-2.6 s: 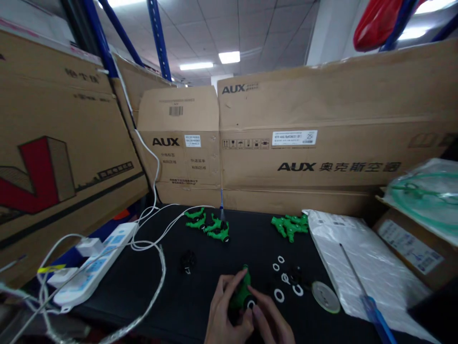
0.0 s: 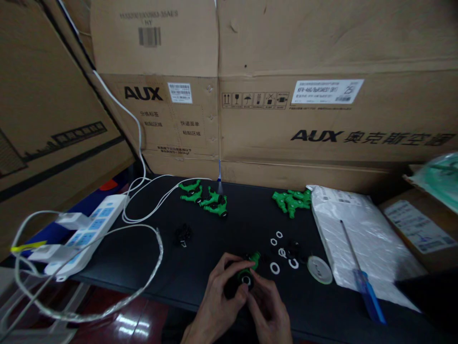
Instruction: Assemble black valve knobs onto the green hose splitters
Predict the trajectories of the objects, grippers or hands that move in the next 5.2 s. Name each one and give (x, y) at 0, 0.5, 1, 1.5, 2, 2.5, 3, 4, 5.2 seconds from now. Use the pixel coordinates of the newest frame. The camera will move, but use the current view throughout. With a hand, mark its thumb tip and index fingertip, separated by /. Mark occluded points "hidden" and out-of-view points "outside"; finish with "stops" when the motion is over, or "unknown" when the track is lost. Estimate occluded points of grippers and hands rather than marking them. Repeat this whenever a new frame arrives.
green Y-shaped hose splitter: (249, 269) (244, 271) (240, 268) (217, 223) stops
green Y-shaped hose splitter: hidden hidden hidden hidden hidden (280, 196) (240, 235) (232, 259) (232, 260)
left hand: (247, 283)/(256, 265) (238, 286)/(254, 271) (235, 285)/(242, 254) (218, 247)/(229, 231) (226, 239)/(233, 232) (239, 253)/(244, 251) (225, 247)/(230, 240) (216, 259)/(225, 253) (193, 243)/(194, 231)

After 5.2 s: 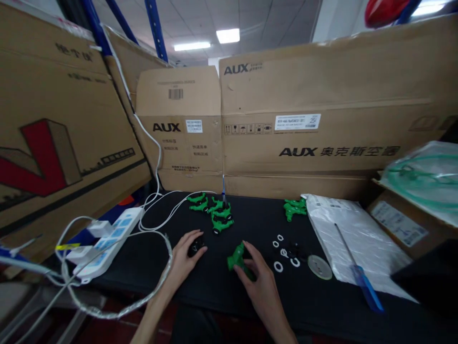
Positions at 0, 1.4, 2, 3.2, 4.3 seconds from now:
green Y-shaped hose splitter: (238, 259) (237, 271) stops
black valve knob: (195, 247) hidden (230, 250) (234, 251) hidden
left hand: (203, 246)/(203, 235) (212, 250)/(219, 249) (230, 247)/(229, 253) (235, 275)/(232, 264) (231, 276)/(231, 264)

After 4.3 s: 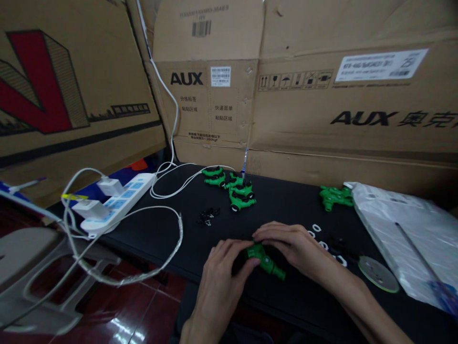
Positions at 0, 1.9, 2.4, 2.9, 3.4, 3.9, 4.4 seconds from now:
blue-handled screwdriver: (440, 290) hidden (375, 180) (311, 146) (318, 151) (290, 167) (283, 173)
left hand: (251, 260)/(253, 246) (216, 215)/(215, 220) (245, 214)/(249, 226) (257, 230)/(259, 228) (260, 238)/(268, 232) (261, 241)/(265, 235) (260, 240)/(264, 236)

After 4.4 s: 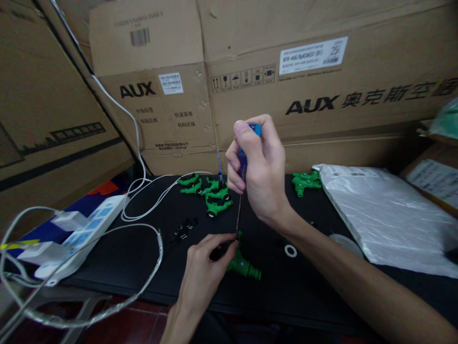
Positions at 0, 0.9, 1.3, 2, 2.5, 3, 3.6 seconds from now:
blue-handled screwdriver: (243, 173) (249, 178) (249, 177) (226, 188) (231, 186) (230, 187) (229, 181)
right hand: (233, 118)/(245, 139) (259, 120)/(255, 145) (257, 118)/(250, 139) (201, 137)/(230, 139) (217, 130)/(244, 140) (220, 132)/(240, 142) (231, 125)/(224, 141)

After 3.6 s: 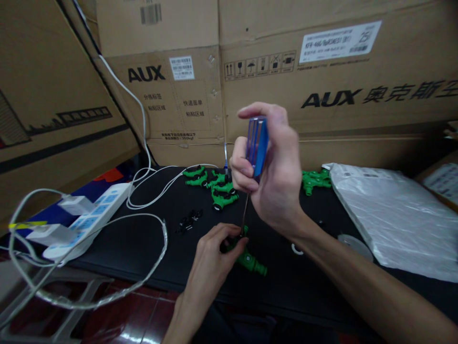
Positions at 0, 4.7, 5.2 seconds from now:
blue-handled screwdriver: (253, 169) (242, 140) (239, 148)
right hand: (264, 105)/(250, 125) (251, 114)/(239, 158) (217, 130)/(211, 164)

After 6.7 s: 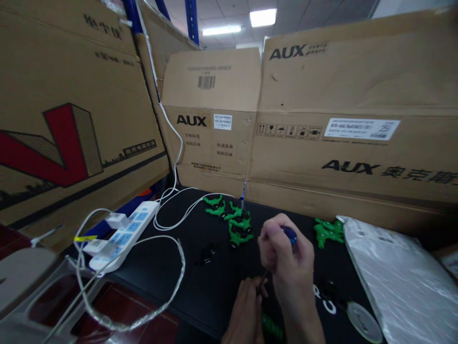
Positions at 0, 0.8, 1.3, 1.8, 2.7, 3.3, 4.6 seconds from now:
green Y-shaped hose splitter: hidden (253, 300) (253, 300) (253, 300) (255, 289) (253, 295) (252, 299)
blue-handled screwdriver: (282, 245) (287, 293) (289, 322) (290, 338) (282, 319) (284, 322) (285, 330)
black valve knob: hidden (195, 267) (237, 297) (255, 328) (269, 300) (265, 303) (263, 302)

